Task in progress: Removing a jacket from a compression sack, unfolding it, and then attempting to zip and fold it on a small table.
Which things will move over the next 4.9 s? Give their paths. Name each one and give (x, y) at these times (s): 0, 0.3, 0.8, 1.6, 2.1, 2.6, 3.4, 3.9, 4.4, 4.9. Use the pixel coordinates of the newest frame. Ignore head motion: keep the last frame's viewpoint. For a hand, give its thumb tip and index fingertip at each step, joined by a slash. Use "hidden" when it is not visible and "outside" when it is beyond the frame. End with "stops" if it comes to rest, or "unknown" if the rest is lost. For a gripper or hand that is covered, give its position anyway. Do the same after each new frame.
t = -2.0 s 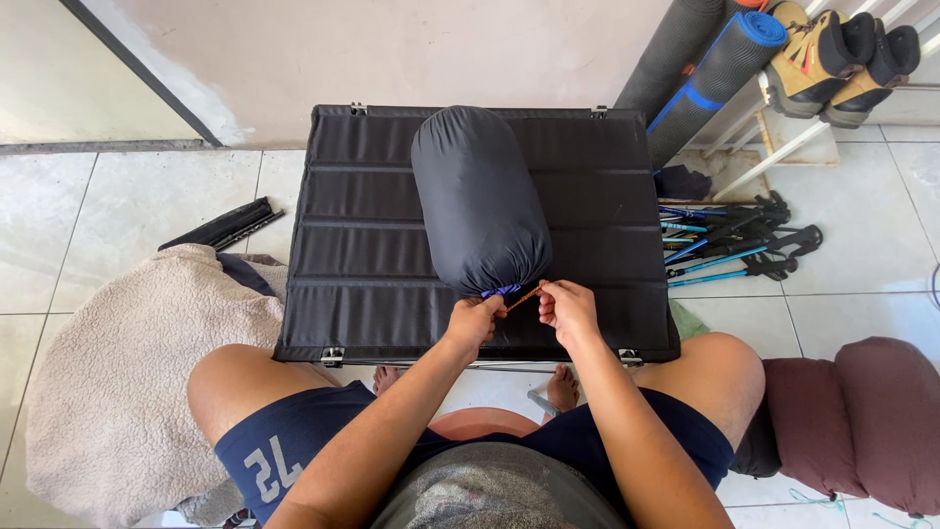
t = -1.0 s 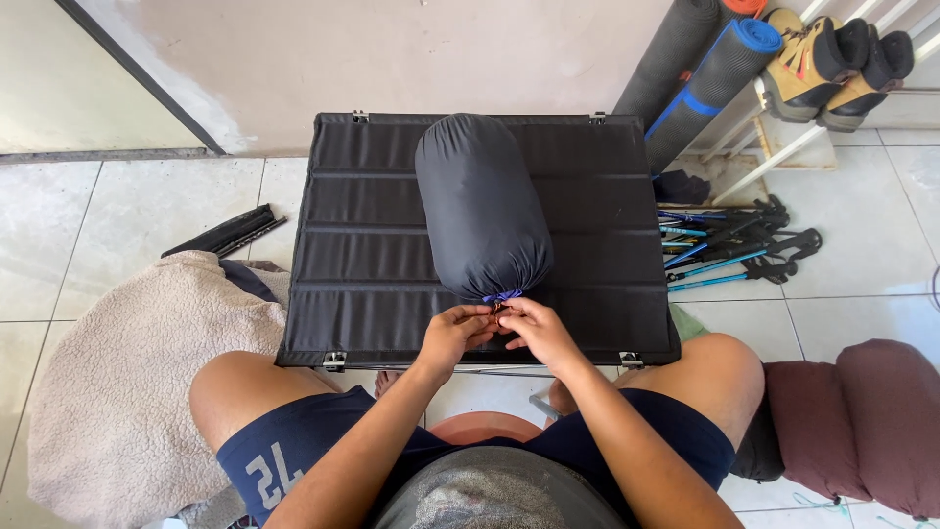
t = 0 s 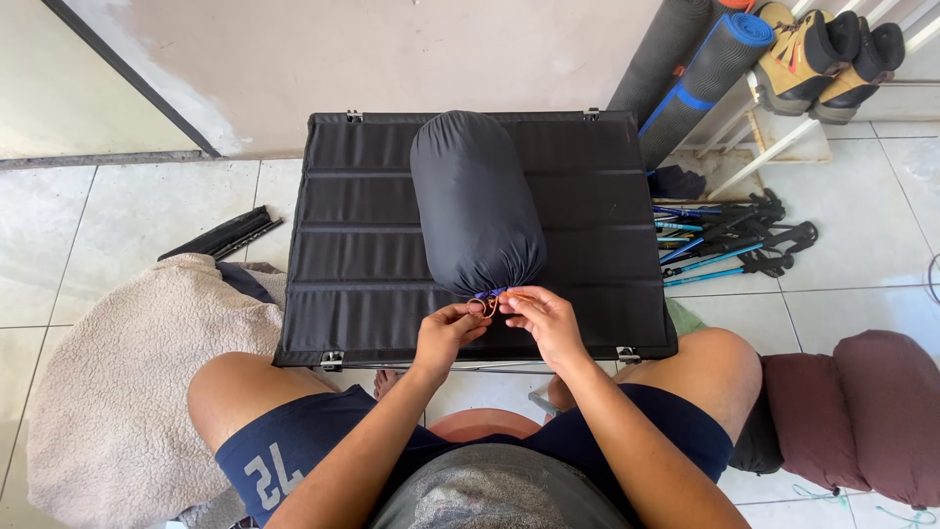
left hand: (479, 318)/(480, 308) (471, 302)/(482, 298) (465, 297)/(475, 298) (487, 307)/(484, 299) (475, 306)/(473, 301) (501, 318)/(490, 304) (482, 308)/(483, 302) (500, 285)/(494, 235) (501, 266)/(499, 237) (514, 281)/(511, 238)
right hand: (509, 302)/(507, 291) (496, 298)/(495, 289) (496, 305)/(485, 294) (494, 318)/(483, 294) (493, 316)/(485, 304) (498, 309)/(499, 312) (498, 290)/(515, 286) (516, 265)/(525, 238) (518, 267)/(525, 240) (535, 257)/(538, 235)

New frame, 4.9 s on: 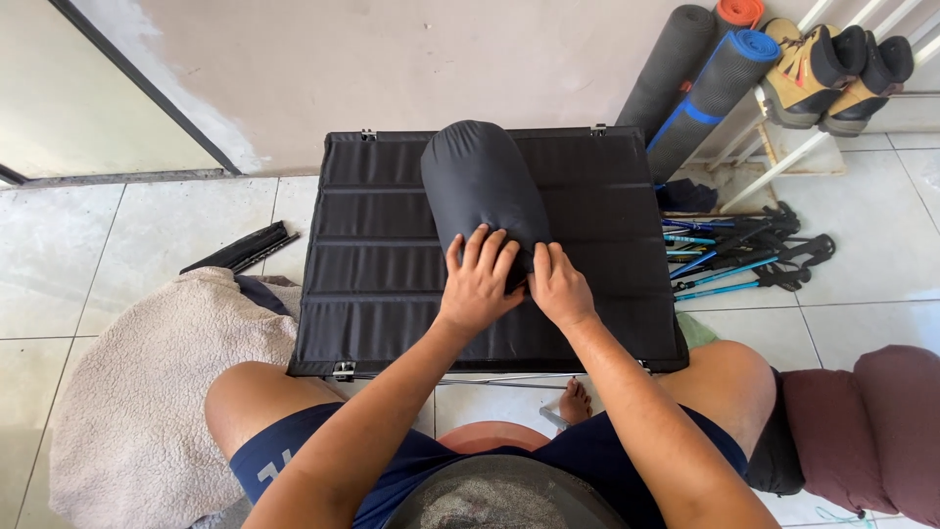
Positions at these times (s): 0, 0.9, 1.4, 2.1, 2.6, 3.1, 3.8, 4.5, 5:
dark gray stuff sack: (483, 201) (483, 205) (461, 208) (321, 275) (455, 183) (549, 216) (529, 241) (536, 239) (523, 236)
left hand: (516, 286)/(513, 243) (518, 287)/(498, 242) (491, 276)/(434, 257) (241, 292)/(213, 283) (356, 324)/(329, 241) (359, 397)/(286, 354) (359, 402)/(283, 367) (358, 408)/(275, 371) (365, 408)/(287, 370)
right hand: (536, 262)/(540, 240) (538, 276)/(542, 247) (489, 245)/(531, 231) (380, 257)/(424, 241) (558, 185)/(534, 178) (614, 231)/(605, 233) (499, 259)/(512, 223) (526, 250)/(525, 249) (512, 246)/(518, 244)

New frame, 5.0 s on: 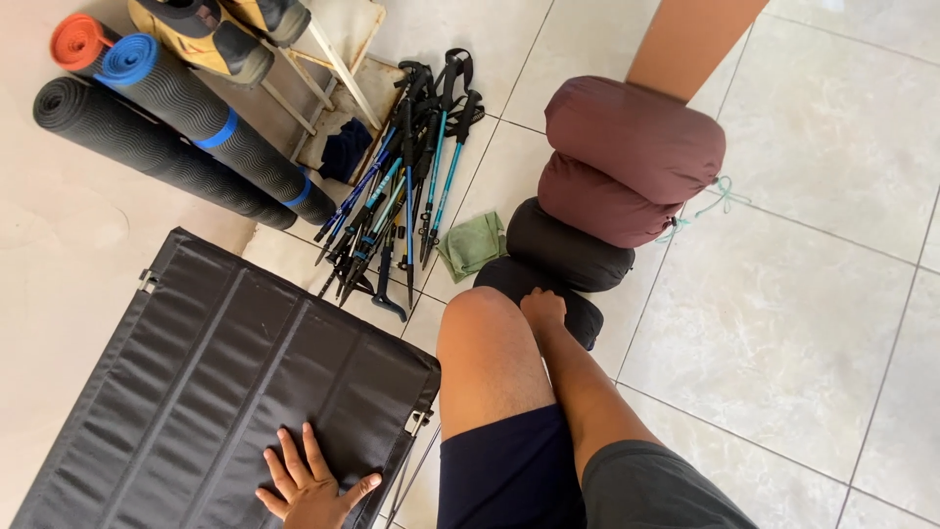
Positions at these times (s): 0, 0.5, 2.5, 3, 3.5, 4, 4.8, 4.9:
blue jacket with cream fleece lining: hidden hidden (440, 239) (417, 254) (345, 242) (454, 305) (408, 316) (406, 313)
left hand: (379, 472)/(305, 429) (409, 475)/(359, 408) (417, 275)/(391, 250) (384, 236)/(377, 226) (387, 172)/(377, 145) (581, 386)/(596, 341) (336, 340)/(340, 296) (333, 317)/(336, 303)
right hand: (530, 309)/(535, 308) (458, 273)/(465, 274) unknown

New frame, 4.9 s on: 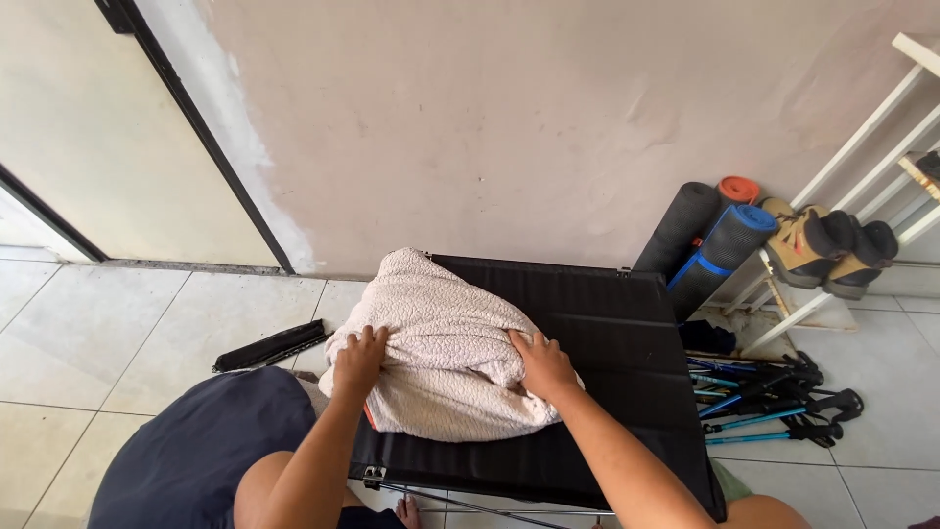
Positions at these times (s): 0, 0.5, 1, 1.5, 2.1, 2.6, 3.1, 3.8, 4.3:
blue jacket with cream fleece lining: (444, 353) (468, 324) (508, 354) (526, 354) (561, 364) (574, 366) (571, 364) (564, 364) (547, 359)
left hand: (374, 349)/(378, 336) (476, 276)/(486, 251) (417, 390)/(412, 317) (435, 332)/(434, 311) (495, 379)/(488, 335) (419, 393)/(411, 381) (470, 389)/(447, 330) (380, 336)/(388, 321) (398, 358)/(395, 353)
right hand: (530, 379)/(513, 332) (657, 345)/(666, 302) (657, 419)/(677, 375) (563, 415)/(564, 359) (601, 422)/(606, 404) (525, 382)/(517, 331) (515, 361)/(514, 309) (636, 321)/(669, 300) (608, 357)/(644, 310)

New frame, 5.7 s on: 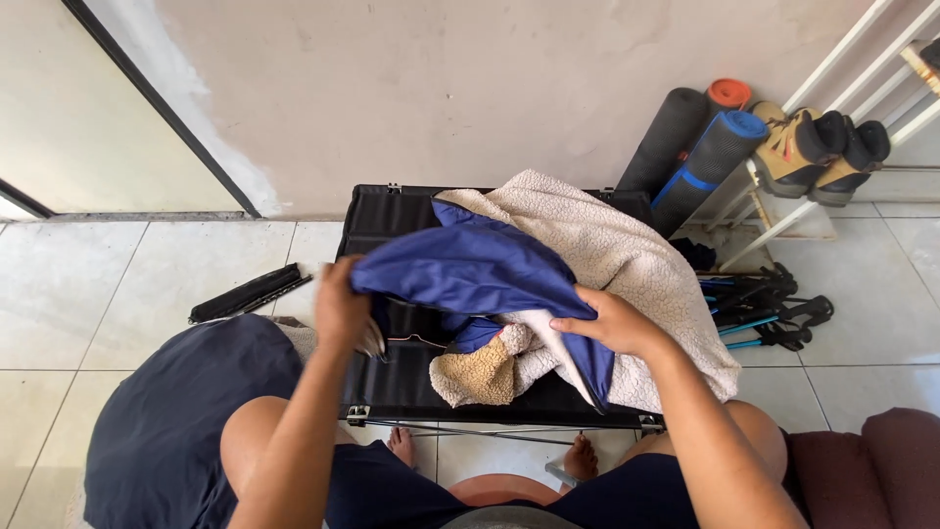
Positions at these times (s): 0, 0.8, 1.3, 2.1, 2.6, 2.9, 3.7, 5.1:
blue jacket with cream fleece lining: (543, 289) (518, 293) (518, 300) (517, 263) (489, 305) (490, 300) (492, 300) (508, 309)
left hand: (364, 294)/(366, 265) (444, 253)/(409, 252) (368, 261)/(378, 239) (344, 272)/(332, 247) (414, 336)/(367, 301) (408, 322)/(385, 291) (411, 318)/(364, 262) (367, 283)/(350, 271)
right hand: (557, 323)/(558, 304) (603, 340)/(591, 317) (642, 291)/(673, 246) (600, 230)/(611, 171) (596, 314)/(604, 256) (611, 267)/(619, 254) (587, 265)/(613, 215) (650, 268)/(658, 253)

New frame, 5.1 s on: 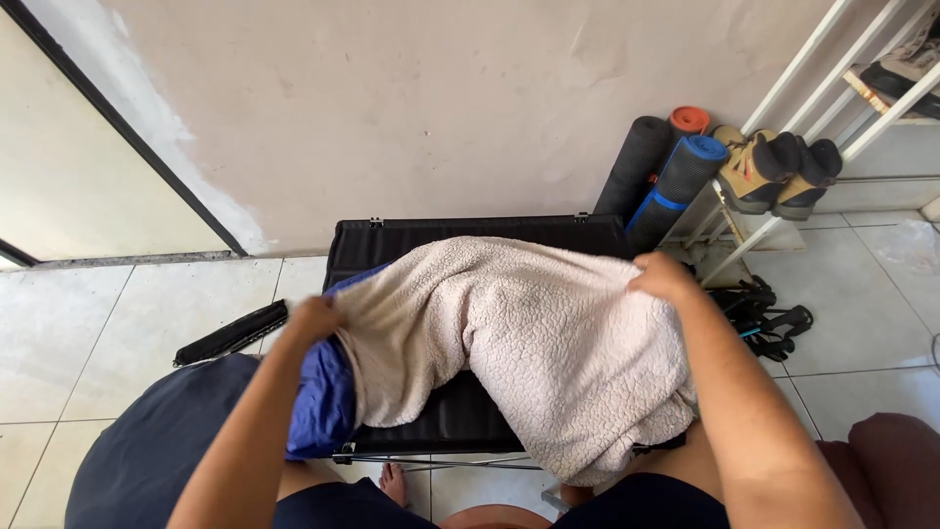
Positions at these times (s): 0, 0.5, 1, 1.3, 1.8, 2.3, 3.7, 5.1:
blue jacket with cream fleece lining: (492, 338) (482, 358) (473, 362) (482, 328) (472, 326) (462, 323) (471, 322) (480, 297)
left hand: (350, 324)/(333, 312) (306, 413)/(335, 398) (407, 382)/(410, 343) (324, 313)/(327, 299) (388, 365)/(366, 314) (367, 361)/(384, 350) (379, 380)/(383, 344) (407, 331)/(401, 309)
right hand: (625, 288)/(632, 272) (718, 373)/(716, 376) (605, 334)/(583, 306) (675, 273)/(677, 265) (567, 286)/(571, 282) (527, 291)/(523, 291) (599, 291)/(633, 279) (608, 311)/(600, 295)

